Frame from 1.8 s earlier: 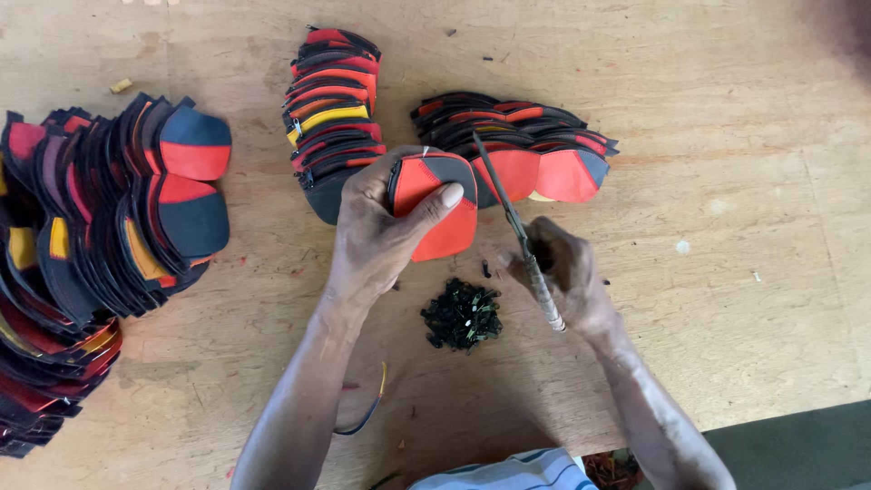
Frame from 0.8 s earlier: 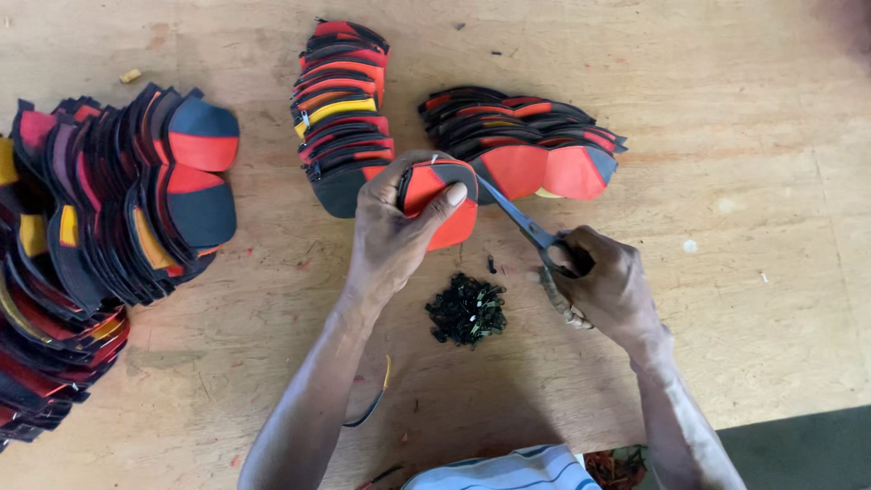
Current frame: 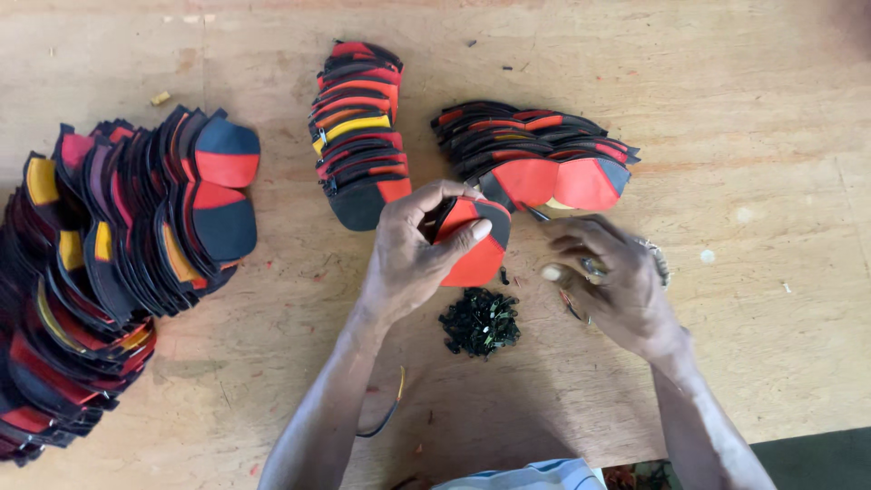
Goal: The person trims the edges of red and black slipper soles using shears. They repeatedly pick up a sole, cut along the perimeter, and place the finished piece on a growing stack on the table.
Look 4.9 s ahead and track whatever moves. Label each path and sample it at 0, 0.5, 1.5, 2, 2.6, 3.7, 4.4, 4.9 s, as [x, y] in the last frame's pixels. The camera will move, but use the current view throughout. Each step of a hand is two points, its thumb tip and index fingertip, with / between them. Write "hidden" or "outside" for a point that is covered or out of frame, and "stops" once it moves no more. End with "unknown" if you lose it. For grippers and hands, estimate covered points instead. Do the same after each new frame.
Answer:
red and black zippered sole piece: [474, 241] [478, 242] [369, 235] [389, 210] [369, 225] stops
red and grey zippered sole piece: [558, 182] [558, 182] [558, 182] [558, 182] [558, 182] [539, 206] [530, 222] [519, 215]
left hand: [483, 226]/[474, 204] [485, 228]/[481, 209] [410, 237]/[402, 163] [385, 235]/[400, 149] [487, 210]/[491, 171] [480, 216]/[473, 177] [534, 231]/[517, 180] [512, 209]/[505, 180]
right hand: [548, 274]/[551, 233] [510, 251]/[509, 227] [410, 199]/[400, 178] [532, 229]/[538, 213] [570, 257]/[549, 233] [569, 215]/[576, 168] [531, 210]/[524, 190] [529, 201]/[538, 176]

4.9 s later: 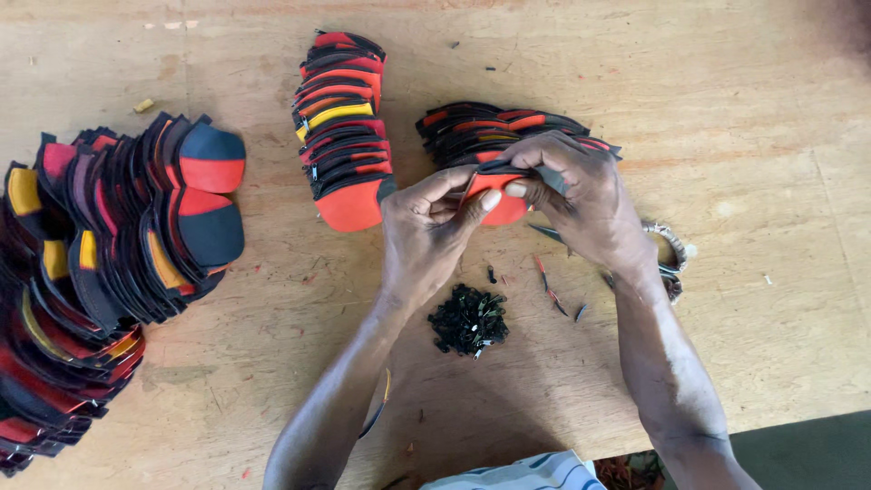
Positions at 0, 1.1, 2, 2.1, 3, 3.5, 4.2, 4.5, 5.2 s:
metal shears with wrapped handles: [651, 264] [651, 264] [651, 264] [651, 264] [651, 264] [593, 241] [597, 270] [524, 280] [511, 270]
red and grey zippered sole piece: [495, 196] [466, 166] [477, 163] [477, 165] [462, 215] [470, 237] [462, 240] [465, 257] [459, 256]
left hand: [493, 197]/[487, 168] [408, 168]/[404, 154] [413, 169]/[413, 167] [424, 163]/[418, 174] [478, 196]/[470, 181] [484, 218]/[483, 201] [474, 211]/[475, 204] [482, 221]/[481, 219] [479, 218]/[475, 214]
right hand: [510, 188]/[518, 162] [507, 180]/[527, 175] [512, 170]/[554, 168] [514, 167]/[555, 164] [485, 209]/[532, 190] [590, 250]/[588, 230] [583, 299]/[598, 282] [521, 321]/[508, 283] [504, 302]/[505, 282]

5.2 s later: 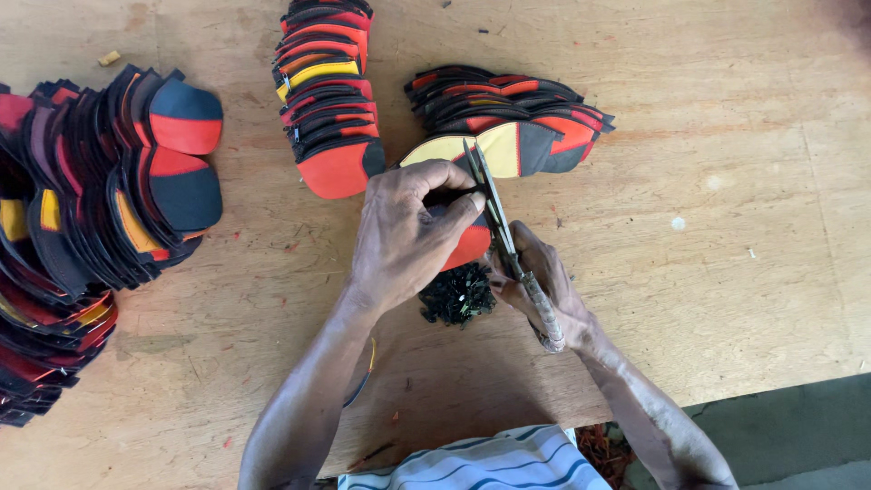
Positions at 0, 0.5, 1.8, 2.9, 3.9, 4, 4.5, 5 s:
metal shears with wrapped handles: [510, 252] [513, 212] [595, 236] stops
red and grey zippered sole piece: [463, 235] [431, 202] [398, 245] [410, 247] [428, 258] [430, 261] [428, 256] [429, 246]
small black zipper slider: hidden hidden hidden [496, 229] [477, 211] [472, 207] [454, 204] [446, 197]
left hand: [478, 195]/[473, 191] [446, 195]/[442, 187] [409, 225]/[389, 221] [413, 211]/[414, 203] [444, 220]/[423, 187] [448, 219]/[416, 186] [445, 215]/[399, 194] [443, 199]/[432, 180]
right hand: [497, 283]/[499, 263] [516, 247]/[540, 238] [500, 255]/[481, 241] [496, 231]/[493, 221] [486, 214]/[479, 196] [481, 211]/[472, 195] [464, 205]/[478, 152] [453, 235]/[468, 148]

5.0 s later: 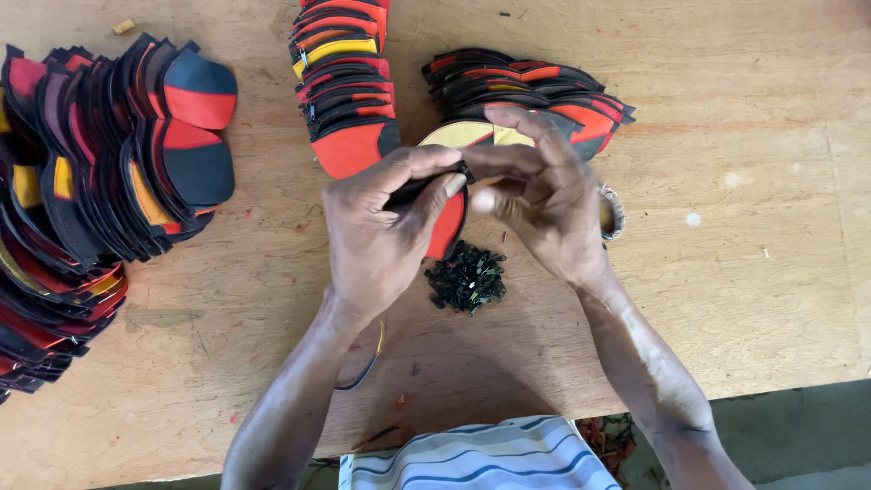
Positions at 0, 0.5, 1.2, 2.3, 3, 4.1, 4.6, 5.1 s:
red and grey zippered sole piece: [444, 218] [381, 223] [441, 217] [466, 226] [463, 225] [463, 221] stops
small black zipper slider: [463, 169] [376, 136] [451, 188] [474, 203] [474, 202] [473, 199] stops
left hand: [460, 171]/[451, 149] [372, 148]/[310, 122] [445, 192]/[427, 155] [461, 201]/[471, 184] [459, 201]/[471, 183] [462, 200]/[471, 178] [457, 190]/[466, 180] [460, 188]/[466, 178]
right hand: [467, 211]/[486, 121] [480, 285]/[456, 186] [505, 184]/[499, 169] [483, 227]/[494, 224] [485, 223]/[490, 220] [479, 220]/[485, 211] [471, 216]/[482, 204] [470, 204]/[483, 198]

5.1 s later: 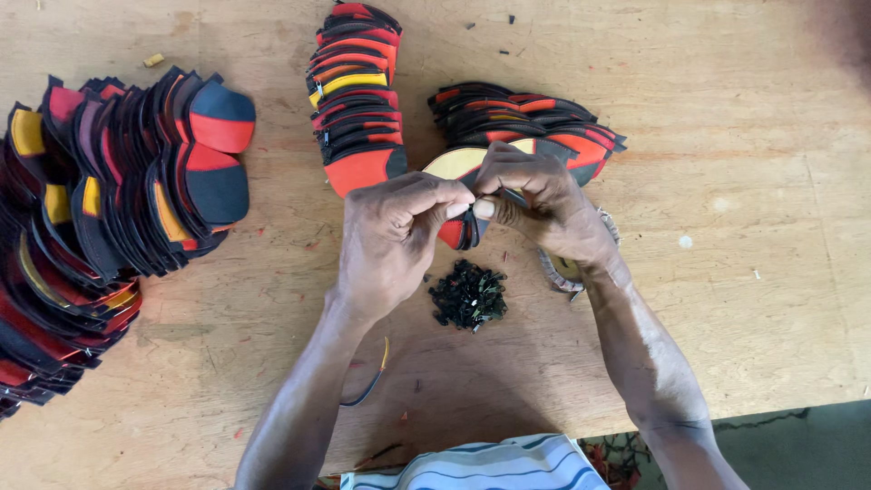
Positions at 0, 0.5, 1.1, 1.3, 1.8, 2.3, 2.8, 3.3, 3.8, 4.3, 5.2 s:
red and grey zippered sole piece: [461, 229] [465, 221] [457, 222] [443, 222] [433, 229] [421, 207] [430, 202] [436, 201] [442, 200] [456, 156] [481, 186]
small black zipper slider: [472, 206] [474, 201] hidden hidden hidden [449, 213] [450, 187] [445, 179] hidden hidden hidden
left hand: [461, 200]/[467, 190] [464, 202]/[466, 183] [461, 195]/[456, 198] [448, 184]/[446, 184] [436, 184]/[434, 192] [407, 144]/[398, 136] [411, 155]/[408, 159] [418, 160]/[423, 170] [423, 159]/[428, 146] [474, 188]/[446, 109] [462, 181]/[471, 147]
right hand: [471, 215]/[482, 210] [473, 214]/[484, 201] [459, 225]/[465, 188] [471, 231]/[456, 210] [464, 223]/[457, 209] [460, 208]/[464, 205] [460, 183]/[458, 187] [454, 176]/[449, 179] [461, 183]/[465, 155] [496, 156]/[451, 171] [479, 173]/[476, 177]

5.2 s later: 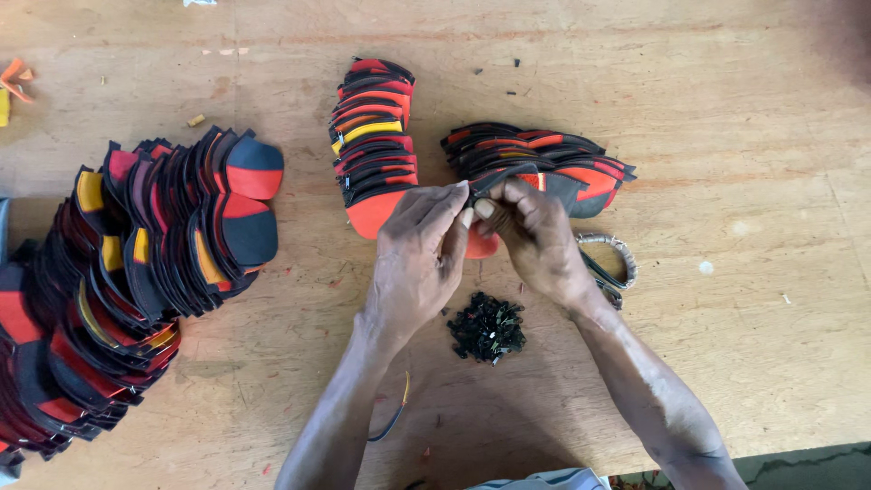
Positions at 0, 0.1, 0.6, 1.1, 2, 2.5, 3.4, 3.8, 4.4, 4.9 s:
red and grey zippered sole piece: [479, 220] [479, 222] [471, 223] [468, 222] [488, 221] [485, 234] [472, 235] [470, 241] [462, 228] [469, 235]
left hand: [460, 217]/[465, 187] [455, 214]/[460, 186] [449, 201]/[451, 190] [442, 199]/[443, 202] [474, 234]/[479, 201] [467, 216]/[460, 207] [459, 211]/[457, 200] [456, 216]/[452, 209] [469, 228]/[462, 211] [456, 247]/[467, 220]
right hand: [478, 209]/[476, 213] [476, 210]/[474, 212] [473, 211]/[466, 216] [469, 226]/[462, 219] [488, 224]/[473, 209] [502, 210]/[502, 200] [490, 218]/[497, 207] [483, 224]/[492, 209] [482, 225]/[487, 202] [483, 242]/[489, 220]

